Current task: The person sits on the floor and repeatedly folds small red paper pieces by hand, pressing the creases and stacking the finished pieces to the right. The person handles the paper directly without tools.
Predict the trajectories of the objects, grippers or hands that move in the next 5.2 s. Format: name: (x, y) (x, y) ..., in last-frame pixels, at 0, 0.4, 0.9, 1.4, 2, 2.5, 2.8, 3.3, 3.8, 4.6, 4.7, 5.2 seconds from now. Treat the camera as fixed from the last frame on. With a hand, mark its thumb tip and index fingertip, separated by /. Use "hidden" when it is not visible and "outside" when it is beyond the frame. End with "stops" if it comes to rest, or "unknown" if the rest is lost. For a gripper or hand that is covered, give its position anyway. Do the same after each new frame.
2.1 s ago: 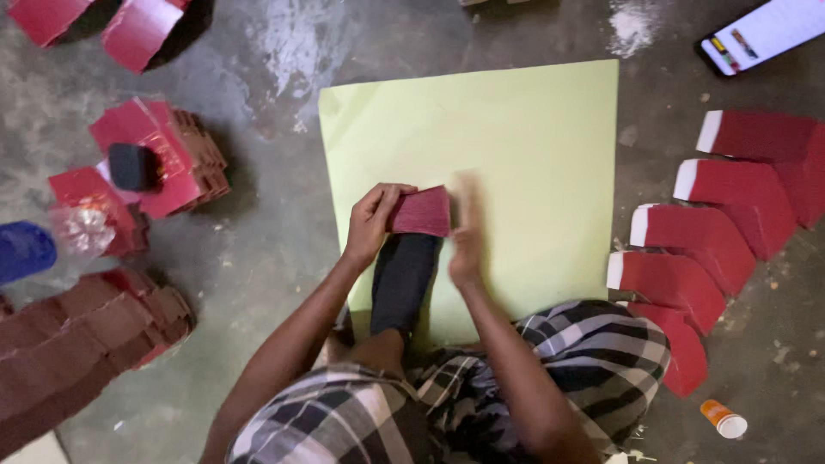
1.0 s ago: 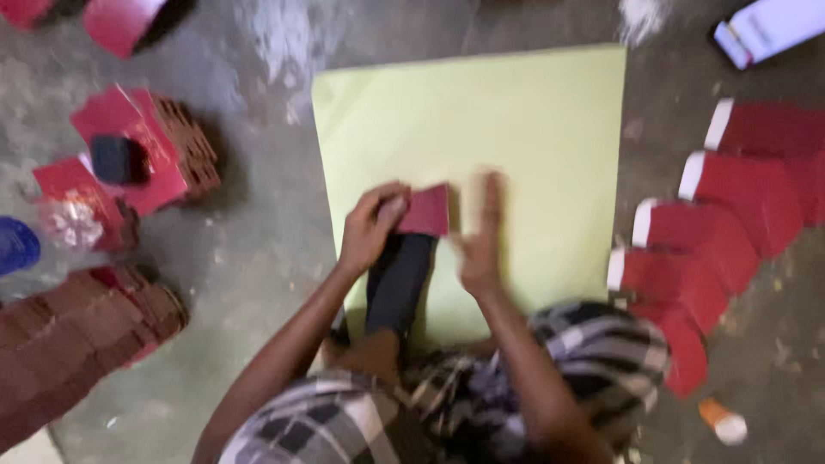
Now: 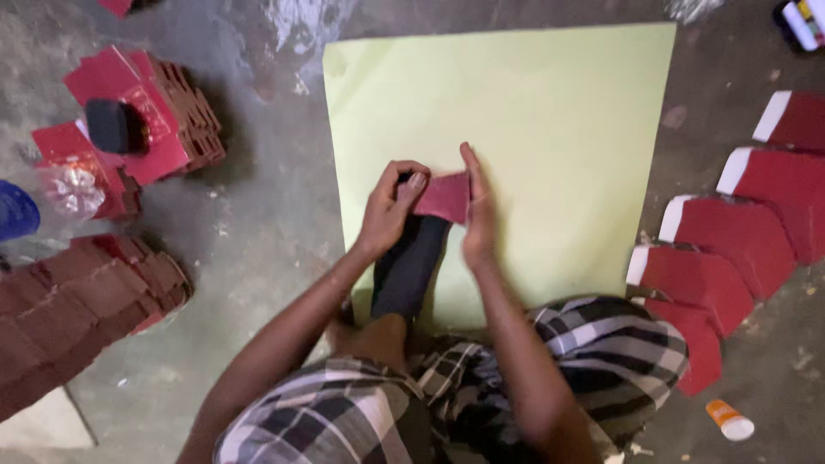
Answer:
stack of red paper sleeves: (441, 197) (444, 202) (461, 206) (422, 194) (436, 202) (435, 207) (430, 196) (434, 200) (459, 213) (444, 236) (454, 237) (455, 224)
left hand: (420, 178)/(425, 173) (437, 206)/(430, 186) (463, 231)/(448, 205) (416, 217)/(417, 174) (414, 178)/(421, 175) (414, 175)/(425, 177) (414, 181)/(421, 180) (426, 204)/(421, 183) (463, 231)/(451, 211) (435, 245)/(444, 234) (432, 245)/(445, 230) (428, 245)/(437, 216)
right hand: (509, 186)/(499, 137) (492, 183)/(458, 178) (514, 156)/(468, 179) (428, 236)/(465, 188) (428, 233)/(470, 186) (466, 209)/(488, 159) (431, 219)/(463, 173) (491, 186)/(457, 160) (506, 169)/(469, 188) (481, 232)/(508, 189) (489, 228)/(515, 186) (511, 218)/(525, 186)

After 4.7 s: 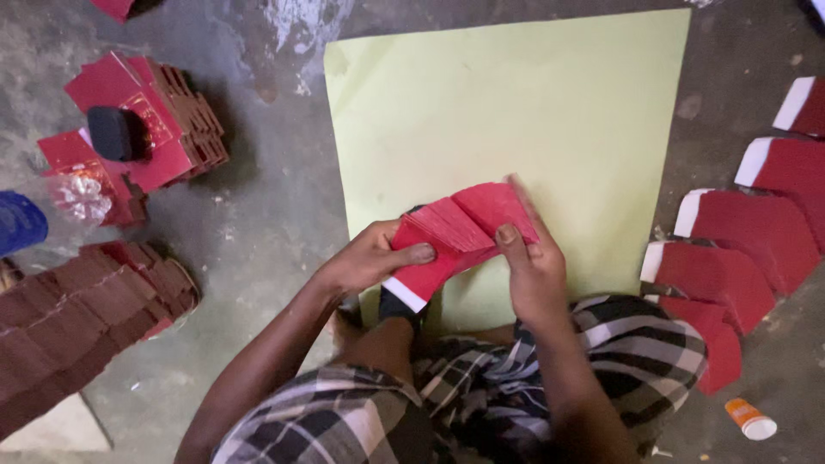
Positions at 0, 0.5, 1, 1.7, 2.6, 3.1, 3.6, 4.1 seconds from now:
stack of red paper sleeves: (458, 232) (459, 218) (437, 194) (434, 187) (435, 194) (431, 183) stops
left hand: (434, 240)/(449, 224) (430, 240)/(440, 209) (424, 223)/(424, 169) (413, 176)/(422, 170) (429, 202)/(420, 166) (432, 204)/(418, 149) (433, 197)/(418, 149) (434, 192)/(424, 155)
right hand: (494, 222)/(521, 177) (517, 212)/(532, 177) (478, 207)/(514, 153) (443, 209)/(473, 154) (431, 243)/(458, 198) (434, 250)/(453, 208) (446, 236)/(453, 214) (462, 224)/(455, 205)

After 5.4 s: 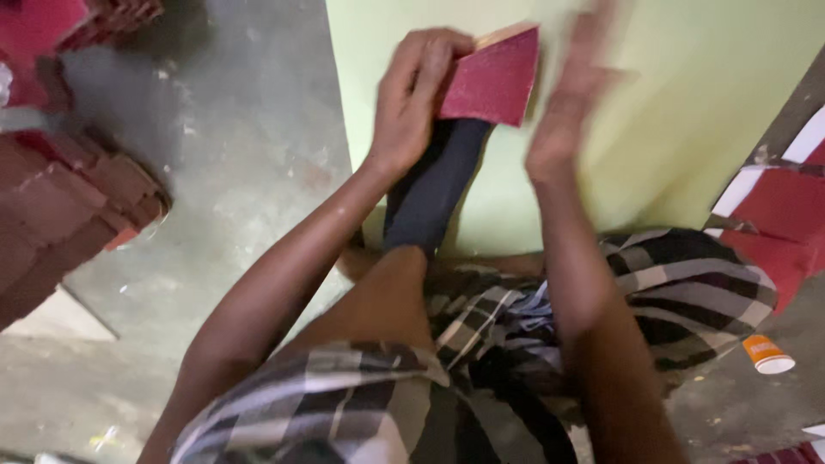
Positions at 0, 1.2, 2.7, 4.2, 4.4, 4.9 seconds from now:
stack of red paper sleeves: (490, 80) (472, 81) (494, 91) (363, 107) (345, 94) outside
left hand: (444, 43)/(461, 38) (454, 17)/(452, 14) (451, 71)/(455, 64) (363, 120)/(362, 81) (347, 110)/(344, 74) outside
right hand: (594, 86)/(594, 3) (474, 110)/(514, 41) (574, 85)/(535, 17) (428, 117)/(445, 41) (418, 107)/(425, 59) (478, 131)/(487, 98)

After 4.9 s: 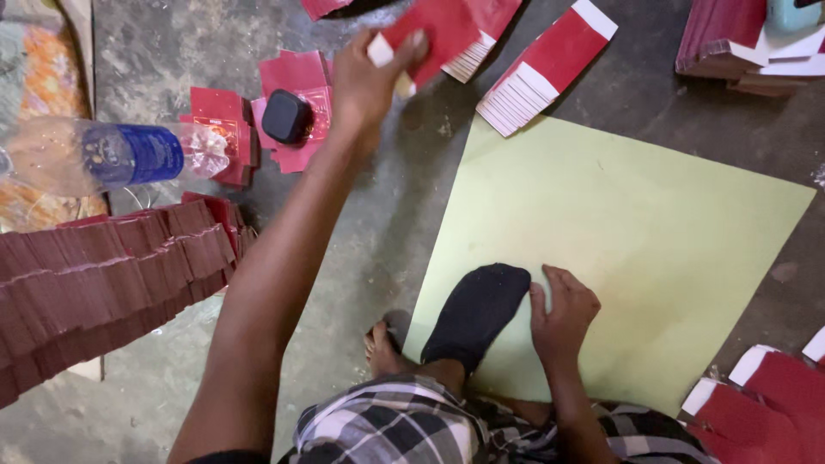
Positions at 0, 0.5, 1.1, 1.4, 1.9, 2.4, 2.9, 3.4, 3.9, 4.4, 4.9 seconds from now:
stack of red paper sleeves: (429, 36) (409, 2) (406, 1) (409, 4) outside (396, 16) stops
stack of red paper sleeves with white flaps: (547, 68) (547, 68) (547, 68) (547, 68) (547, 68) (547, 68) (519, 75) (529, 89) (527, 87) (574, 282) (596, 248)
left hand: (420, 44)/(409, 38) outside (397, 12)/outside (394, 13)/outside (388, 7)/(375, 12) (506, 249)/(498, 243) (491, 349)/(500, 343) (490, 353)/(505, 347) (498, 344)/(507, 339) (570, 296)/(574, 274) (569, 258)/(589, 239)
right hand: (533, 279)/(544, 262) (528, 281)/(539, 266) (530, 280)/(540, 267) (529, 281)/(540, 267) (529, 280)/(539, 266) (561, 203)/(566, 195) (532, 80)/(503, 55) (540, 92)/(513, 71) (537, 86)/(530, 67) (572, 293)/(584, 283) (618, 301)/(711, 322)

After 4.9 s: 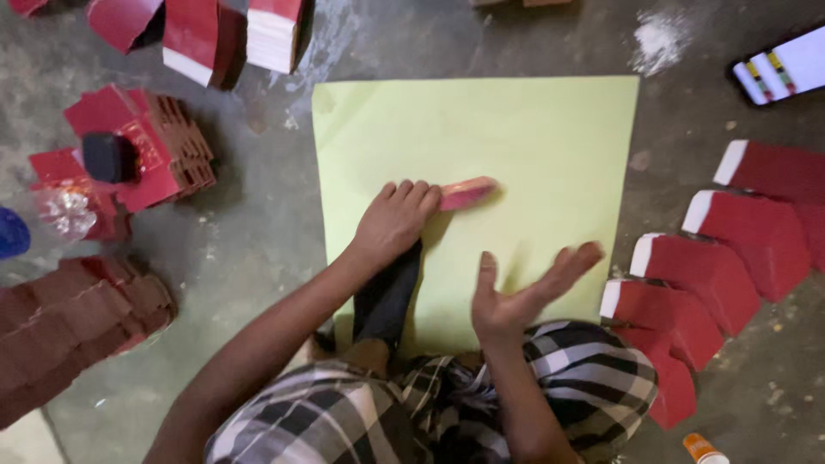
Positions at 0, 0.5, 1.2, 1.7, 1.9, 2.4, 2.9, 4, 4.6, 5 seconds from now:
stack of red paper sleeves with white flaps: (451, 197) (455, 216) (462, 226) (472, 218) (463, 236) (472, 225) (472, 189) (410, 236) (418, 223) (419, 223)
left hand: (427, 216)/(436, 191) (444, 214)/(451, 209) (445, 229)/(455, 223) (448, 233)/(456, 224) (443, 236)/(452, 233) (447, 237)/(452, 226) (443, 202)/(447, 186) (415, 265)/(426, 218) (415, 255)/(421, 209) (412, 254)/(420, 211)
right hand: (475, 240)/(545, 230) (463, 222)/(474, 236) (467, 231)/(464, 228) (471, 230)/(473, 228) (460, 240)/(460, 239) (466, 234)/(473, 229) (492, 231)/(486, 230) (483, 207)/(476, 208) (475, 211)/(483, 201) (468, 210)/(474, 203)

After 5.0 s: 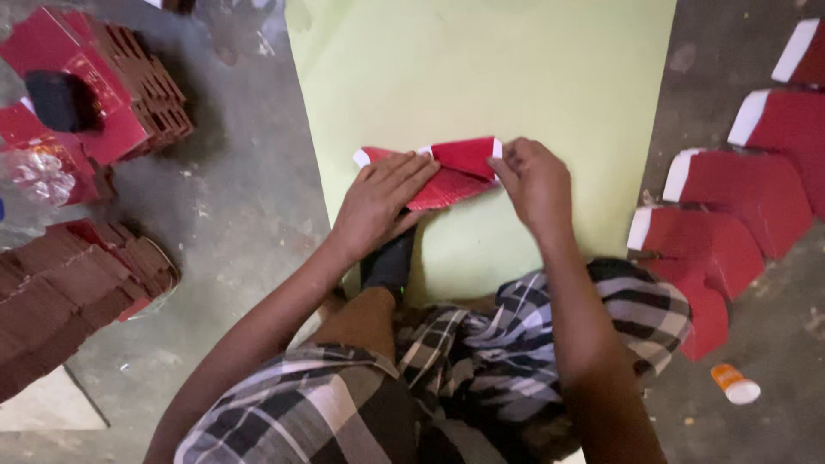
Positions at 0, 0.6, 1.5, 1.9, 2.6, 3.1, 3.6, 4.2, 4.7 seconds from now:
right hand: (490, 159)/(498, 150) (496, 158)/(503, 151) (487, 158)/(495, 147) (488, 157)/(497, 147) (482, 159)/(489, 149) (469, 168)/(473, 159) (472, 158)/(476, 142) (467, 159)/(478, 143) (465, 159)/(473, 144)

